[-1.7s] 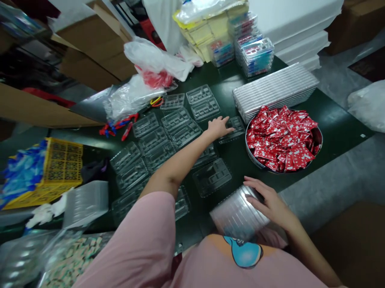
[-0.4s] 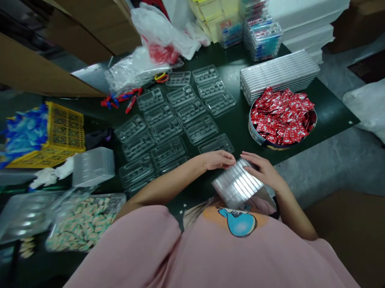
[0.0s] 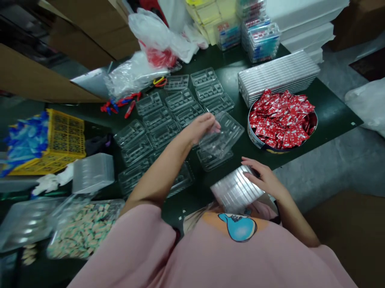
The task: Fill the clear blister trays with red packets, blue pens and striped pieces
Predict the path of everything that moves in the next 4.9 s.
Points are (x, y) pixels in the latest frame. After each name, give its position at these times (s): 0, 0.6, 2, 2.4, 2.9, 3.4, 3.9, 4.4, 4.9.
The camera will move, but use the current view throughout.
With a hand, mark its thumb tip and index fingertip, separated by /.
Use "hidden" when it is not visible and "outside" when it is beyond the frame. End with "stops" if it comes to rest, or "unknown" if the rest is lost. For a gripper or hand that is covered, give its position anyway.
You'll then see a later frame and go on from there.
stack of clear blister trays: (237, 190) (239, 184) (239, 188) (239, 187) (239, 186) (239, 186) (241, 188) (245, 188) (245, 188)
clear blister tray: (223, 134) (231, 118) stops
clear blister tray: hidden hidden hidden hidden hidden hidden (191, 176) (211, 169) (217, 167)
clear blister tray: (215, 158) (215, 158) (215, 158) (215, 158) (215, 158) (215, 158) (215, 158) (215, 158) (208, 138)
left hand: (219, 119)/(217, 125) (229, 108)/(230, 109) (235, 171)/(230, 173) (235, 172)/(230, 174) (234, 173)/(231, 175) (231, 167)/(228, 172) (195, 163)/(192, 169) (211, 156)/(211, 162) (214, 157)/(216, 154)
right hand: (246, 175)/(241, 165) (248, 172)/(242, 161) (248, 172)/(243, 161) (248, 172)/(243, 161) (247, 171)/(243, 160) (248, 173)/(241, 163) (251, 173)/(246, 165) (259, 176)/(254, 166) (258, 175)/(253, 165)

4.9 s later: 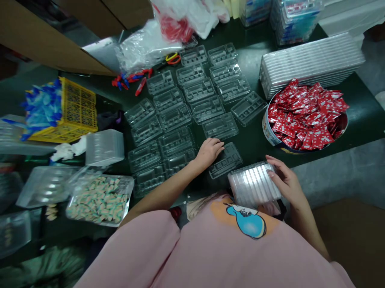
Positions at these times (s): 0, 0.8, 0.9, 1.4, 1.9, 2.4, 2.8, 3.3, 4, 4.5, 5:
stack of clear blister trays: (254, 185) (254, 184) (254, 184) (257, 184) (257, 183) (255, 182) (317, 191) (380, 127) (369, 122) stops
bunch of red packets: hidden hidden hidden hidden hidden hidden hidden hidden hidden (320, 97) (329, 87)
left hand: (224, 148)/(225, 145) (260, 167)/(255, 168) (260, 166)/(254, 168) (252, 135)/(247, 137) (249, 119)/(249, 121) (243, 194)/(242, 168) (308, 201)/(305, 171) (378, 137)/(375, 115) (324, 127)/(336, 101) (319, 108)/(333, 103) (319, 95)/(341, 83)
right hand: (270, 174)/(266, 163) (268, 172)/(264, 160) (268, 172)/(263, 160) (273, 173)/(269, 165) (273, 171)/(269, 162) (293, 181)/(275, 166) outside/(347, 186) outside outside outside outside

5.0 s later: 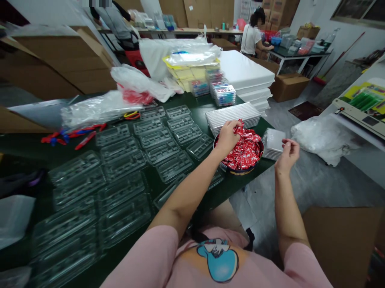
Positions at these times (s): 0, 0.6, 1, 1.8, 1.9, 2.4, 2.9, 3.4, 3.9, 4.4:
clear blister tray: (170, 194) (170, 194) (170, 194) (170, 194) (170, 194) (175, 202) (175, 212) stops
clear blister tray: (207, 177) (207, 177) (203, 180) (201, 182) (202, 180) (201, 184) stops
bunch of red packets: (237, 130) (158, 145) (130, 172) (137, 182) (135, 184) (110, 203) (110, 213) (121, 212) (125, 214) (142, 205)
left hand: (235, 135)/(241, 128) (153, 152)/(145, 143) (123, 180)/(115, 173) (128, 193)/(123, 183) (126, 196)/(120, 186) (101, 217)/(91, 209) (99, 227)/(88, 220) (111, 226)/(102, 219) (116, 227)/(106, 218) (133, 217)/(125, 206)
right hand: (288, 143)/(285, 141) (186, 146)/(185, 142) (199, 179)/(198, 179) (193, 190)/(193, 178) (196, 189)/(196, 178) (182, 215)/(174, 209) (175, 230)/(171, 222) (214, 175)/(211, 169) (216, 172)/(211, 168) (160, 192)/(159, 188)

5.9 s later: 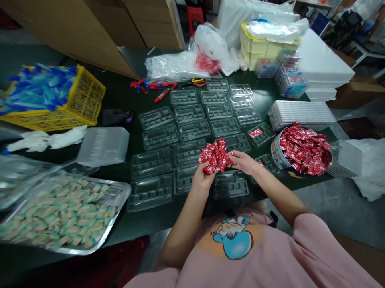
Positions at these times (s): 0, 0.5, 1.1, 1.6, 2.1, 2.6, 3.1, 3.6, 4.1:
bunch of red packets: (215, 156) (203, 158) (203, 147) (193, 151) (196, 145) (206, 134) (213, 123) (214, 117) (204, 119)
red packet: hidden hidden hidden hidden (208, 131) (241, 109) (240, 115) stops
red packet: hidden hidden hidden hidden hidden hidden hidden (225, 114) (237, 102)
left hand: (209, 162)/(207, 154) (198, 164)/(194, 156) (200, 153)/(196, 145) (190, 158)/(184, 151) (194, 152)/(187, 145) (202, 140)/(195, 132) (209, 127)/(204, 121) (211, 121)/(204, 115) (204, 121)/(197, 116)
right hand: (228, 157)/(226, 158) (231, 139)/(232, 138) (213, 148)/(213, 149) (221, 120)/(216, 120) (209, 123)/(207, 131) (245, 106)/(243, 107) (242, 109)/(242, 107) (225, 113)/(223, 111) (240, 99)/(241, 98)

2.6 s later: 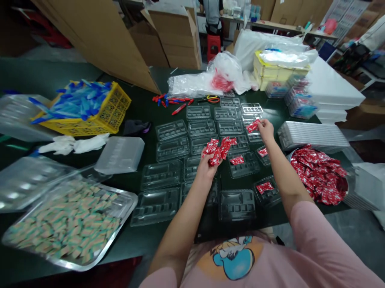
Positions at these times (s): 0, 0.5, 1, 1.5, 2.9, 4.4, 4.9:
bunch of red packets: (218, 150) (225, 140) (227, 134) (216, 134) (212, 128) (204, 118) (206, 116)
red packet: hidden hidden (237, 128) (247, 117) stops
left hand: (214, 156)/(208, 148) (222, 144)/(217, 137) (223, 137)/(217, 131) (217, 137)/(210, 131) (213, 130)/(208, 124) (206, 118)/(200, 113) (207, 115)/(203, 111)
right hand: (256, 125)/(254, 125) (253, 127)/(254, 125) (238, 130)/(235, 129) (251, 117)/(252, 116) (254, 103)/(253, 101) (230, 99)/(230, 99) (217, 100)/(216, 102)

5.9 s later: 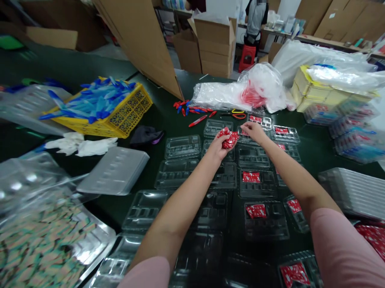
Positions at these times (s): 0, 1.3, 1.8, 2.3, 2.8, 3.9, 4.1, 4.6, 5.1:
bunch of red packets: (227, 138) (200, 137) (206, 144) (211, 153) (190, 161) (165, 172) (159, 173) (163, 170) (140, 187)
red packet: hidden hidden hidden (209, 138) (218, 140) (214, 149) stops
red packet: hidden hidden hidden hidden hidden (189, 141) (181, 142) (161, 154) (161, 154)
red packet: hidden hidden hidden hidden hidden hidden hidden (165, 163) (178, 164)
left hand: (230, 137)/(225, 130) (200, 137)/(194, 129) (207, 137)/(204, 133) (213, 146)/(210, 146) (191, 159)/(187, 152) (166, 173)/(159, 162) (158, 171)/(150, 165) (161, 170)/(154, 159) (141, 184)/(132, 177)
right hand: (240, 129)/(241, 131) (222, 123)/(221, 123) (203, 135)/(204, 134) (206, 142)/(206, 139) (224, 138)/(220, 137) (194, 136)/(194, 132) (189, 139)/(188, 135) (160, 165)/(166, 163) (176, 159)/(173, 159)

